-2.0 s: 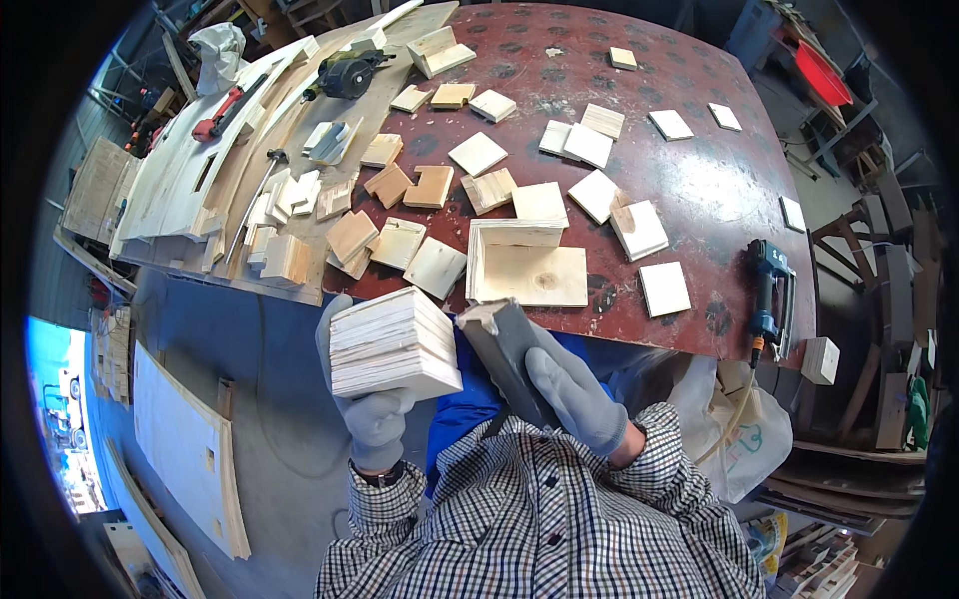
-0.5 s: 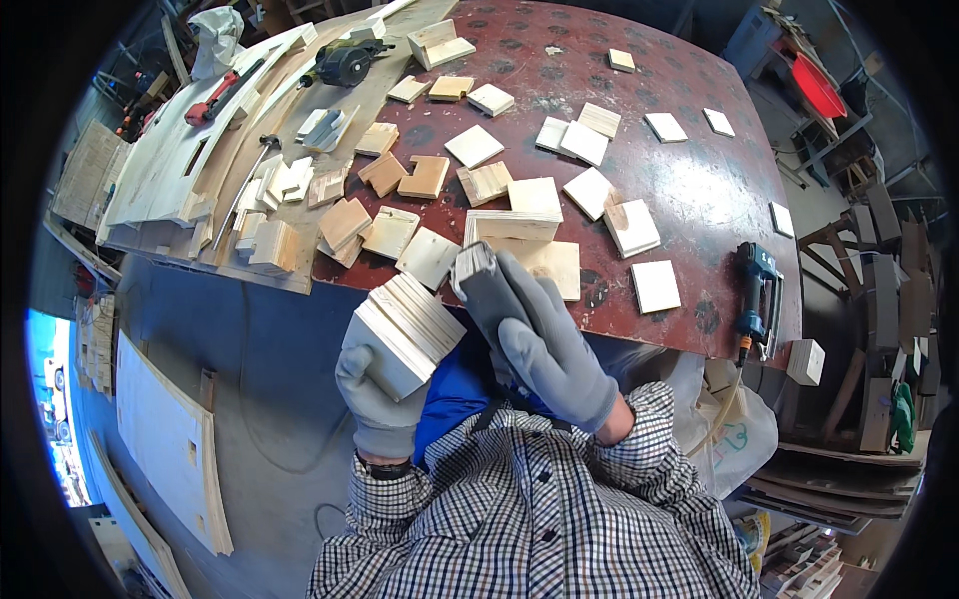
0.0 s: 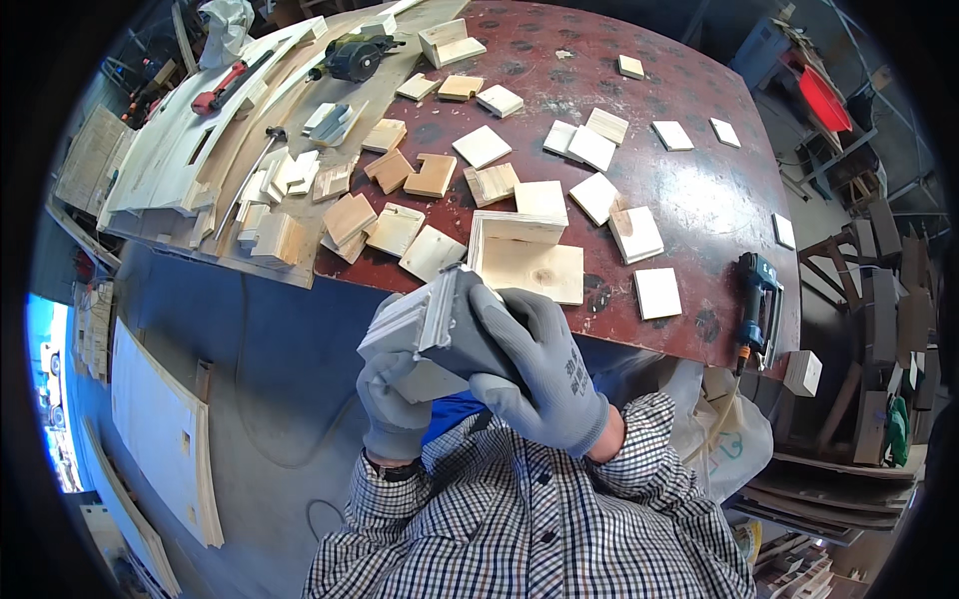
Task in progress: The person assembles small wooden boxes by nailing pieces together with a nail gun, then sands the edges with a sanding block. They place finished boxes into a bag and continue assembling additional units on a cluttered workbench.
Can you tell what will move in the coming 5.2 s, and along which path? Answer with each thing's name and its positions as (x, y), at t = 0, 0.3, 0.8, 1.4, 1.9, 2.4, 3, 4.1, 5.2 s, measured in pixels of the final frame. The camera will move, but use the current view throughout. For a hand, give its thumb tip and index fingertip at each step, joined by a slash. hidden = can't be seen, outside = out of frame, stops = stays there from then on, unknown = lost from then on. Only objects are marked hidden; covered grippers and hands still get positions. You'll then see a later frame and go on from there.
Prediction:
stacked plywood cube: (405, 335) (461, 373) (457, 376) (427, 310) (439, 311) (434, 313) (427, 299) (454, 352) (415, 336)
dark gray sanding block: (469, 326) (536, 265) (547, 295) (521, 275) (519, 269) (543, 258) (491, 310) (517, 267) (562, 305)
left hand: (422, 367)/(415, 330) (422, 398)/(439, 315) (394, 406)/(450, 307) (368, 315)/(418, 276) (388, 317)/(435, 281) (376, 314)/(435, 277) (391, 309)/(438, 281) (400, 360)/(437, 317) (385, 379)/(378, 282)
right hand: (471, 395)/(474, 298) (532, 288)/(546, 225) (570, 288)/(541, 251) (521, 311)/(541, 239) (504, 303)/(544, 242) (521, 292)/(560, 233) (493, 349)/(503, 297) (519, 314)/(526, 244) (594, 303)/(551, 269)

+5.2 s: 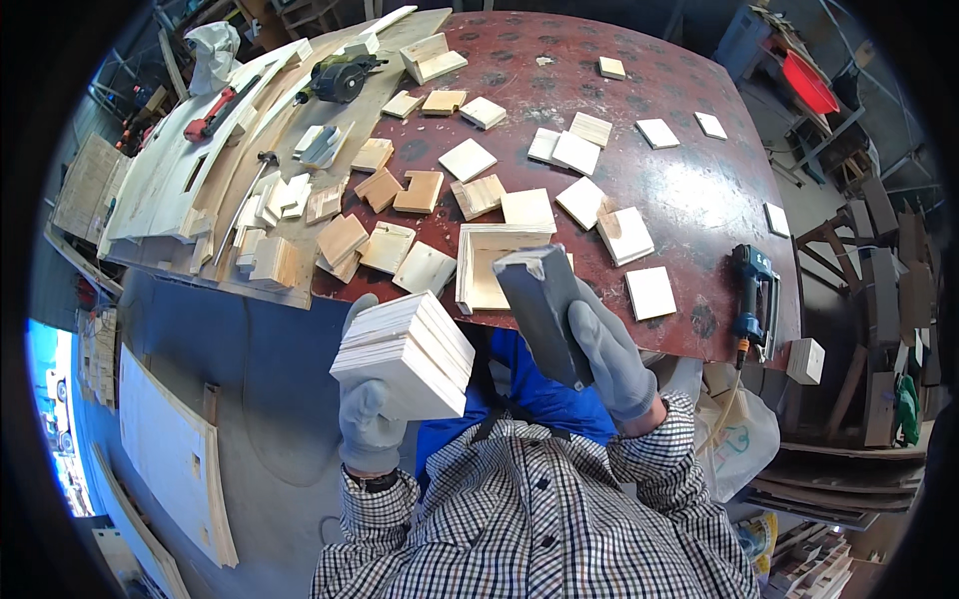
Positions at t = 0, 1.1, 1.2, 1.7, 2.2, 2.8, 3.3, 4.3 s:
stacked plywood cube: (405, 353) (384, 313) (403, 317) (400, 312) (438, 308) (477, 326) (452, 326) (420, 316)
dark gray sanding block: (545, 314) (502, 333) (506, 292) (495, 319) (493, 349) (592, 302) (514, 345) (470, 355)
left hand: (375, 396)/(367, 303) (338, 336)/(385, 284) (344, 339)/(397, 284) (341, 333)/(392, 282) (444, 349)/(372, 298) (488, 357)/(410, 307) (439, 358)/(435, 342) (445, 390)/(428, 377)
right hand: (575, 311)/(534, 280) (527, 321)/(493, 299) (525, 287)/(495, 270) (506, 312)/(483, 291) (495, 350)/(477, 319) (606, 300)/(588, 273) (509, 402)/(524, 329) (469, 437)/(464, 359)

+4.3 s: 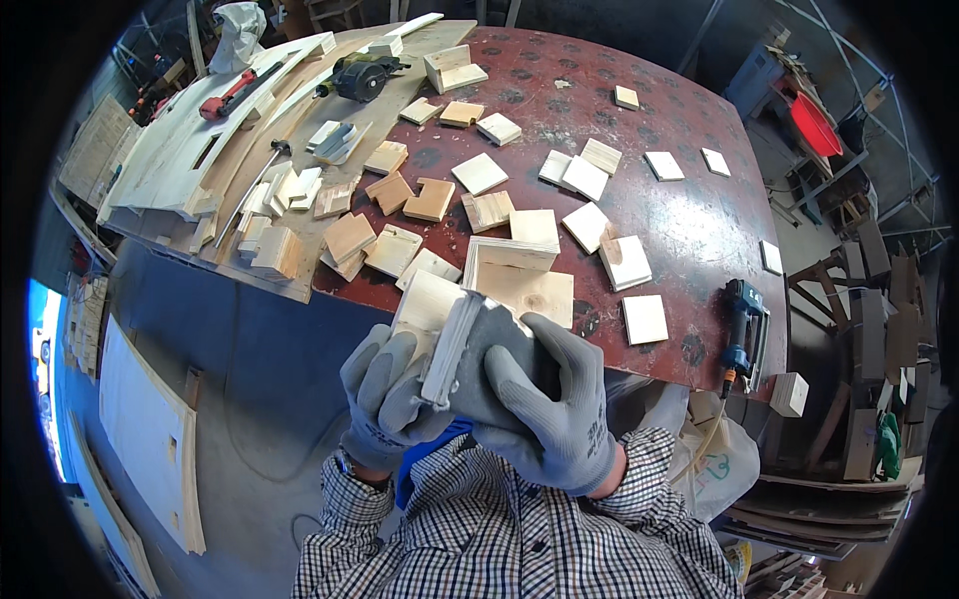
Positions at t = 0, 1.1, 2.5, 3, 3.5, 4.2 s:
stacked plywood cube: (435, 317) (420, 353) (443, 328) (457, 339) (454, 335) (490, 338)
dark gray sanding block: (482, 359) (568, 285) (552, 284) (567, 278) (572, 308) (542, 320)
left hand: (450, 393)/(438, 377) (452, 388)/(395, 386) (451, 371)/(395, 308) (449, 367)/(431, 314) (447, 361)/(421, 302) (508, 394)/(450, 309)
right hand: (473, 439)/(478, 363) (554, 329)/(584, 257) (535, 312)/(565, 254) (537, 316)/(566, 261) (553, 326)/(595, 271) (541, 339)/(548, 303)

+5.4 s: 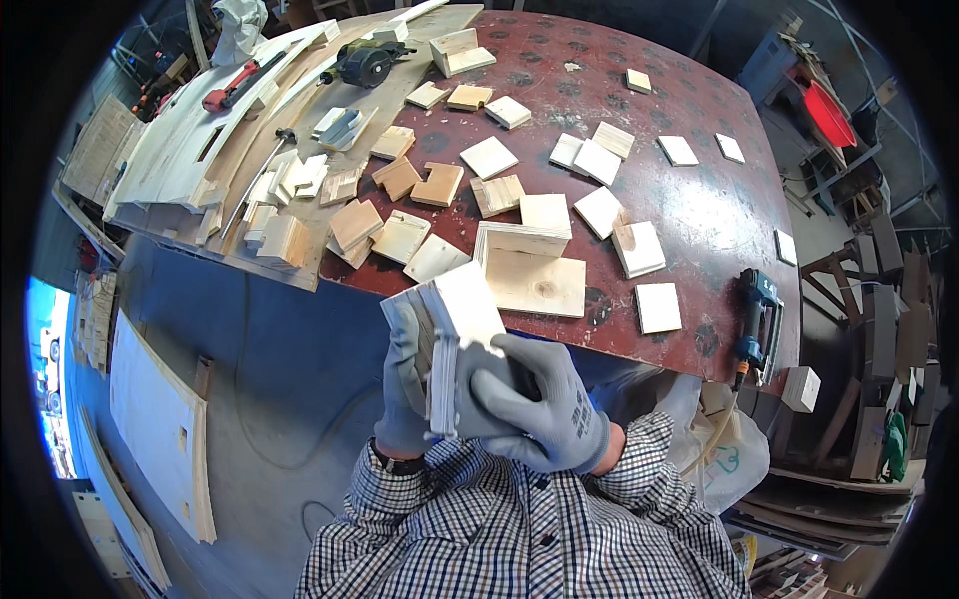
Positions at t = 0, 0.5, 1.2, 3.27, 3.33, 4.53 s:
stacked plywood cube: (439, 317) (462, 362) (479, 422) (467, 359) (467, 352) (443, 383)
dark gray sanding block: (477, 389) (511, 279) (545, 325) (485, 342) (496, 336) (550, 292)
left hand: (402, 322)/(446, 302) (441, 405)/(452, 311) (443, 488)/(471, 345) (518, 374)/(470, 317) (504, 378)/(461, 319) (428, 410)/(446, 328)
right hand: (489, 439)/(480, 367) (515, 325)/(522, 249) (574, 359)/(544, 278) (519, 387)/(501, 334) (512, 387)/(490, 333) (574, 281)/(544, 265)

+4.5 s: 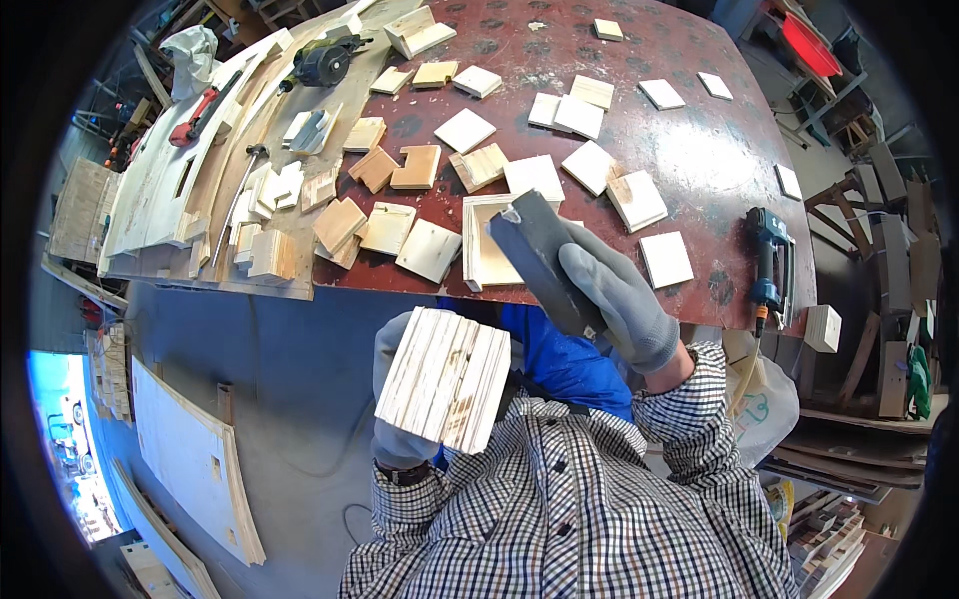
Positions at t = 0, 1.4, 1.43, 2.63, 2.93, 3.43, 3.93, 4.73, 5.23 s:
stacked plywood cube: (444, 379) (414, 312) (415, 305) (448, 318) (461, 336) (480, 352) (433, 338) (451, 312) (434, 294)
dark gray sanding block: (545, 262) (452, 341) (452, 361) (486, 342) (549, 233) (475, 240) (456, 333) (547, 295) (522, 315)
left hand: (432, 411)/(439, 320) (357, 337)/(410, 295) (358, 337)/(410, 295) (393, 319)/(449, 285) (400, 325)/(471, 297) (419, 339)/(459, 305) (436, 353)/(447, 318) (400, 308)/(444, 283) (373, 309)/(435, 280)
right hand: (568, 247)/(535, 234) (461, 400)/(437, 341) (464, 406)/(438, 350) (501, 389)/(485, 315) (543, 270)/(558, 201) (489, 299)/(480, 226) (483, 403)/(473, 310) (556, 304)/(560, 249) (531, 367)/(543, 293)

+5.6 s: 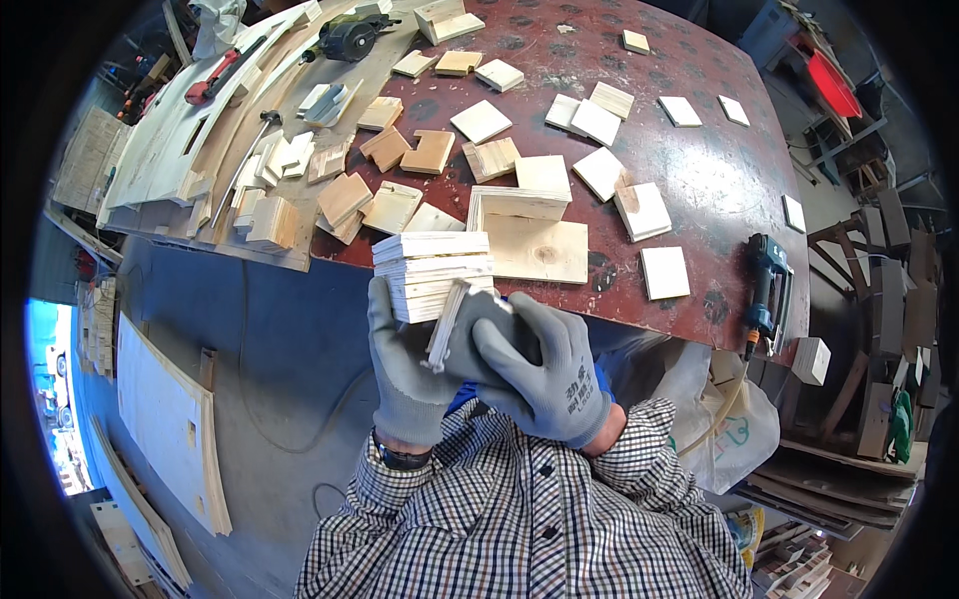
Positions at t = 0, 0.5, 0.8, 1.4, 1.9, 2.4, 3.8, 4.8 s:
stacked plywood cube: (433, 274) (443, 276) (465, 276) (465, 293) (475, 268) (451, 298) (453, 266) (464, 334)
dark gray sanding block: (479, 332) (526, 262) (545, 268) (535, 269) (485, 300) (518, 268) (508, 317) (739, 258)
left hand: (371, 286)/(435, 256) (387, 287)/(440, 252) (424, 299)/(453, 269) (434, 309)/(478, 280) (423, 293)/(480, 274) (399, 299)/(460, 285) (414, 309)/(458, 277) (455, 368)/(432, 308)
right hand: (484, 383)/(487, 315) (511, 303)/(551, 234) (543, 276)/(556, 230) (508, 318)/(540, 256) (480, 353)/(476, 291) (512, 320)/(531, 249) (471, 357)/(466, 306) (633, 314)/(677, 271)

